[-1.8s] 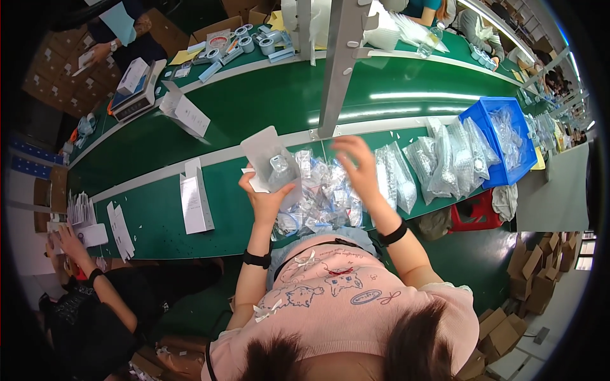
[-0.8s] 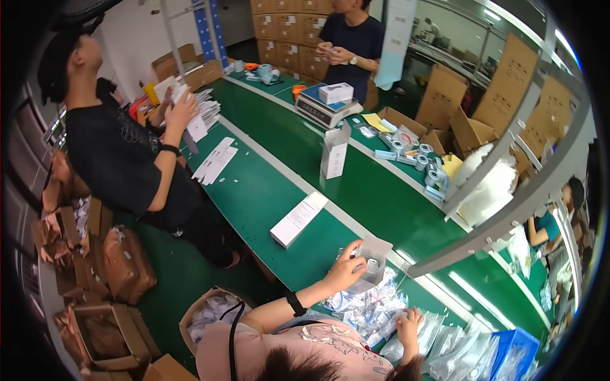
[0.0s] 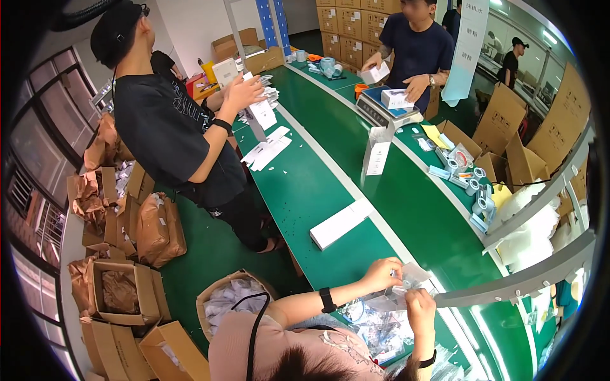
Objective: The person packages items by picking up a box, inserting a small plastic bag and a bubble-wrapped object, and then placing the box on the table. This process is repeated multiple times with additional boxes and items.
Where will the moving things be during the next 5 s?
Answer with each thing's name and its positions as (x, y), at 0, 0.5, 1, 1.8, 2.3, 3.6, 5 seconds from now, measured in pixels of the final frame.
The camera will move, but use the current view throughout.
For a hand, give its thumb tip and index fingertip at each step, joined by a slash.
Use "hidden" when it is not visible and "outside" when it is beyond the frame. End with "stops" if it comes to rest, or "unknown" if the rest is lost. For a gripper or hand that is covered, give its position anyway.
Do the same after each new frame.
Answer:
white carton box: (400, 289) (409, 280) (412, 281) (459, 219) stops
white carton box: (340, 225) (340, 225) (340, 225) (380, 260) (388, 292) (409, 299) (399, 291)
bubble-wrapped item: (415, 363) (415, 363) (415, 363) (415, 363) (415, 363) (436, 299) (401, 297)
left hand: (400, 284)/(398, 279) (399, 285)/(396, 279) (402, 282)/(405, 269) (375, 277)/(368, 246) (378, 306)/(390, 270) (400, 317)/(399, 294) (389, 293)/(388, 288)
right hand: (408, 299)/(411, 297) (391, 308)/(394, 297) (386, 307)/(414, 287) (436, 242)/(456, 243) (397, 313)/(410, 299) (431, 297)/(458, 302) (399, 320)/(409, 309)

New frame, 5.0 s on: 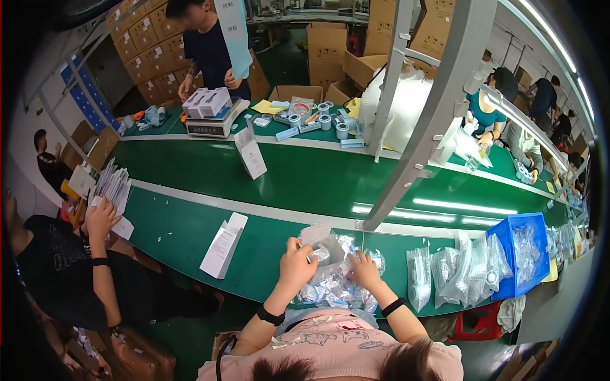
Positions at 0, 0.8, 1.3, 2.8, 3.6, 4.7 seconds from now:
white carton box: (320, 250) (325, 245) (321, 245) (329, 158) (233, 148) (233, 148)
white carton box: (223, 248) (223, 248) (223, 248) (223, 248) (224, 245) (327, 244)
bubble-wrapped item: (418, 277) (418, 277) (418, 277) (418, 277) (418, 277) (409, 256)
small plastic accessory bag: (357, 259) (372, 239) (330, 233) (334, 149) hidden hidden
left hand: (315, 258)/(311, 254) (316, 251)/(312, 248) (306, 244)/(303, 241) (264, 248)/(260, 242) (237, 254)/(218, 232) (326, 267)/(309, 242)
right hand: (353, 265)/(351, 252) (387, 242)/(389, 240) (336, 241)/(347, 220) (316, 169)/(338, 155) (332, 259)/(330, 250) (412, 245)/(418, 233)

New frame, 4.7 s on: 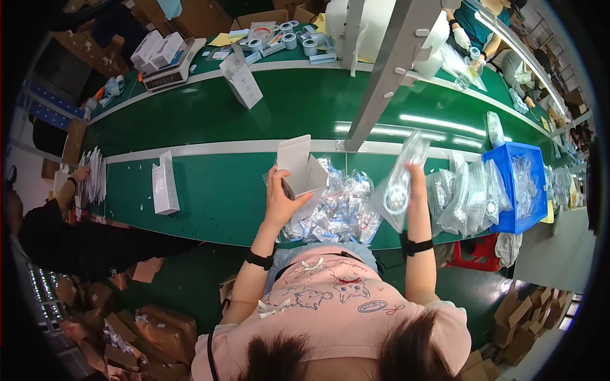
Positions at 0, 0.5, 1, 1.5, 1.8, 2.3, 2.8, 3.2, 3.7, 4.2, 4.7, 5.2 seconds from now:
white carton box: (303, 173) (291, 179) (284, 183) (272, 192) (270, 198) (195, 227) (152, 187) (196, 72) (135, 124) stops
white carton box: (165, 186) (165, 186) (165, 186) (165, 186) (165, 186) (165, 186) (165, 186) (166, 186) (253, 170) (324, 189) (291, 176) (296, 163)
bubble-wrapped item: (400, 181) (297, 185) (300, 187) (297, 188) hidden hidden hidden hidden hidden hidden hidden hidden
bubble-wrapped item: (495, 130) (495, 130) (495, 130) (495, 130) (495, 130) (495, 130) (495, 130) (495, 130) (495, 130) (495, 130) (434, 113) (414, 123)
small plastic accessory bag: hidden hidden (354, 182) (351, 169) (299, 176) (302, 182) (290, 177) (296, 75) hidden hidden hidden hidden
left hand: (308, 199)/(285, 173) (302, 204)/(274, 190) (297, 198)/(287, 186) (290, 190)/(284, 188) (283, 185)/(280, 182) (289, 182)/(285, 182) (277, 173)/(273, 170) (184, 203)/(160, 196) (275, 204)/(238, 187) (323, 214)/(298, 173) (305, 197)/(279, 171) (308, 184)/(288, 161)
right hand: (403, 167)/(408, 153) (318, 185)/(320, 167) (359, 184)/(362, 177) (365, 172)/(368, 167) (317, 175)/(315, 167) (312, 210)/(299, 196) (296, 199)/(300, 154) (283, 94)/(307, 72) (270, 133)/(278, 118) (348, 184)/(339, 178) (435, 113)/(449, 109) (415, 123)/(423, 108)

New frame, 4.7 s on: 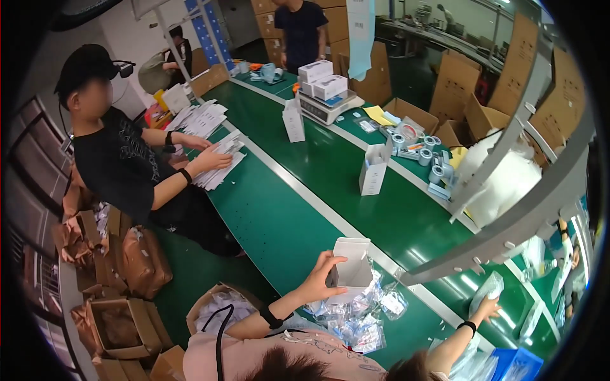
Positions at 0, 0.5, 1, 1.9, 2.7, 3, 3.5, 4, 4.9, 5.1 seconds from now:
white carton box: (351, 270) (362, 262) (367, 266) (353, 271) (350, 269) (348, 273) (346, 273) (344, 270) (345, 266) (342, 263)
bubble-wrapped item: (487, 294) (467, 293) (438, 333) (304, 299) (315, 302) (312, 298) hidden hidden hidden hidden
small plastic accessory bag: hidden hidden hidden hidden (371, 296) (380, 285) (350, 269) (345, 265) stops
left hand: (347, 290)/(347, 259) (357, 283)/(358, 257) (358, 289)/(357, 265) (346, 294)/(339, 272) (344, 282)/(349, 267) (345, 271)/(341, 264) (344, 263)/(341, 258) stops
right hand: (491, 292)/(503, 295) (470, 291)/(486, 281) (458, 321)/(456, 304) (359, 293)/(363, 277) (367, 303)/(376, 295) (384, 296)/(387, 293) (358, 280)/(358, 274) (349, 277)/(343, 267) (349, 284)/(349, 273) (338, 287)/(342, 279)

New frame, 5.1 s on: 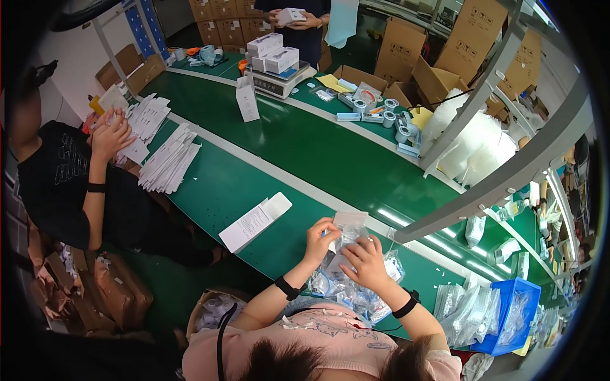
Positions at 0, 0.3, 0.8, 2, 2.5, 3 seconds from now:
white carton box: (347, 239) (351, 240) (381, 165) (359, 150) stops
white carton box: (254, 224) (254, 224) (258, 221) (307, 230) (390, 250) (362, 233)
bubble-wrapped item: (475, 230) (475, 230) (475, 230) (427, 244) (448, 262) (385, 263)
small plastic accessory bag: (350, 237) (352, 240) (374, 168) hidden hidden hidden
left hand: (340, 235)/(336, 235) (337, 237)/(333, 238) (262, 233)/(259, 201) (296, 244)/(288, 205) (364, 266)/(367, 241) (346, 246)/(335, 224)
right hand: (345, 264)/(348, 254) (345, 264)/(351, 238) (359, 178)/(390, 163) (414, 254)/(425, 237) (454, 261)/(465, 249) (358, 252)/(374, 238)

